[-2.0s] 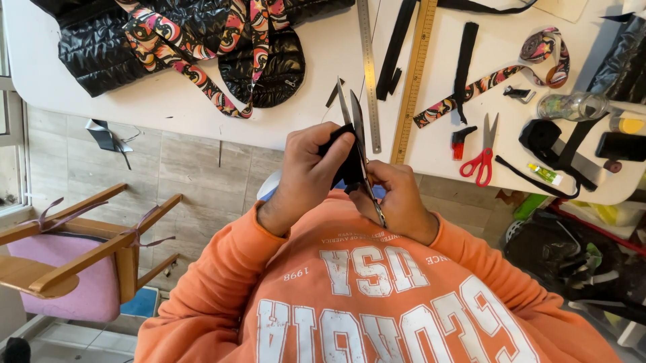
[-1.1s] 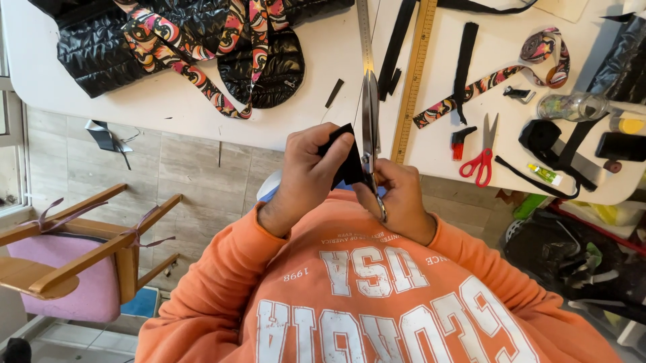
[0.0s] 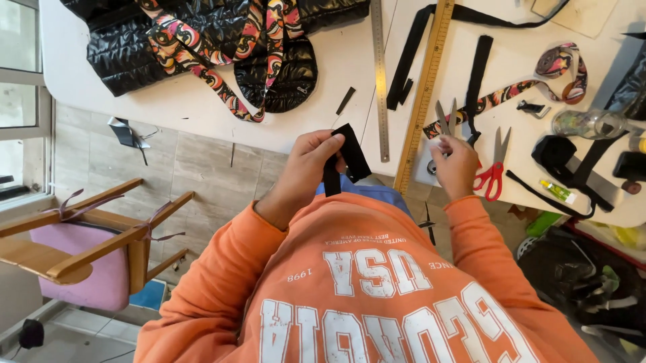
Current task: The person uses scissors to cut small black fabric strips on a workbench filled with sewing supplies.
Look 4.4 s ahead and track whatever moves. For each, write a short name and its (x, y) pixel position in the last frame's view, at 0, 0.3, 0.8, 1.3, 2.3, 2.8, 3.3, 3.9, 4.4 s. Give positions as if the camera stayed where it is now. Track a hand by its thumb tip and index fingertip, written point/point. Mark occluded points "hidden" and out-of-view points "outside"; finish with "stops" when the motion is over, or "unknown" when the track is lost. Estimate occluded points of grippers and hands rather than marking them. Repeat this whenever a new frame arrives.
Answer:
large metal scissors with black handles: (447, 133) (428, 149) stops
short black fabric strip: (350, 152) (358, 154) (397, 150) (368, 168) (364, 169) (370, 164) (379, 155) (375, 174) (369, 175)
short black fabric strip: (331, 178) (341, 180) (336, 161) (357, 153) (351, 160) (348, 164) (342, 162) (337, 136) (339, 144)
silver metal D-ring: hidden hidden hidden hidden hidden hidden hidden (327, 160) (339, 166)
left hand: (344, 135)/(346, 155) (352, 139)/(356, 156) (330, 166)/(346, 119) (360, 159)/(360, 144) (363, 160)/(368, 159) (358, 154)/(361, 151) (349, 148)/(348, 148) (319, 130)/(325, 135) (321, 130)/(325, 133)
right hand: (433, 150)/(441, 138) (366, 162)/(360, 158) (401, 145)/(401, 140) (365, 164)/(378, 157) (372, 155)/(376, 142) (384, 150)/(385, 147) (374, 164)/(382, 137) (369, 174)/(373, 148) (343, 168)/(343, 166)

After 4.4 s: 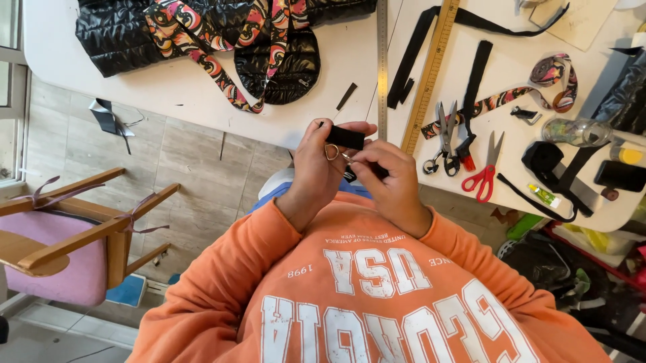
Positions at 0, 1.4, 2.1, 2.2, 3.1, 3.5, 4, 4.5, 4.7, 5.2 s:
short black fabric strip: (345, 137) (326, 153) (332, 166) (333, 166) (337, 159) (336, 159) (335, 158) (337, 166) (332, 165) (339, 168)
silver metal D-ring: (347, 158) (356, 155) (360, 174) (362, 174) (365, 162) (371, 154) (360, 158) (360, 162) (360, 164) (355, 166)
left hand: (328, 122)/(332, 126) (354, 149)/(354, 144) (361, 166)/(363, 161) (364, 166)/(365, 163) (364, 150)/(367, 149) (367, 152)/(368, 152) (353, 146)/(357, 150) (364, 164)/(371, 153) (361, 160)/(366, 156) (365, 173)/(367, 164)
right hand: (351, 161)/(351, 159) (360, 164)/(365, 154) (357, 180)/(365, 175) (359, 181)/(366, 176) (368, 164)/(373, 153) (355, 169)/(382, 161) (366, 165)/(380, 167) (364, 172)/(380, 169) stops

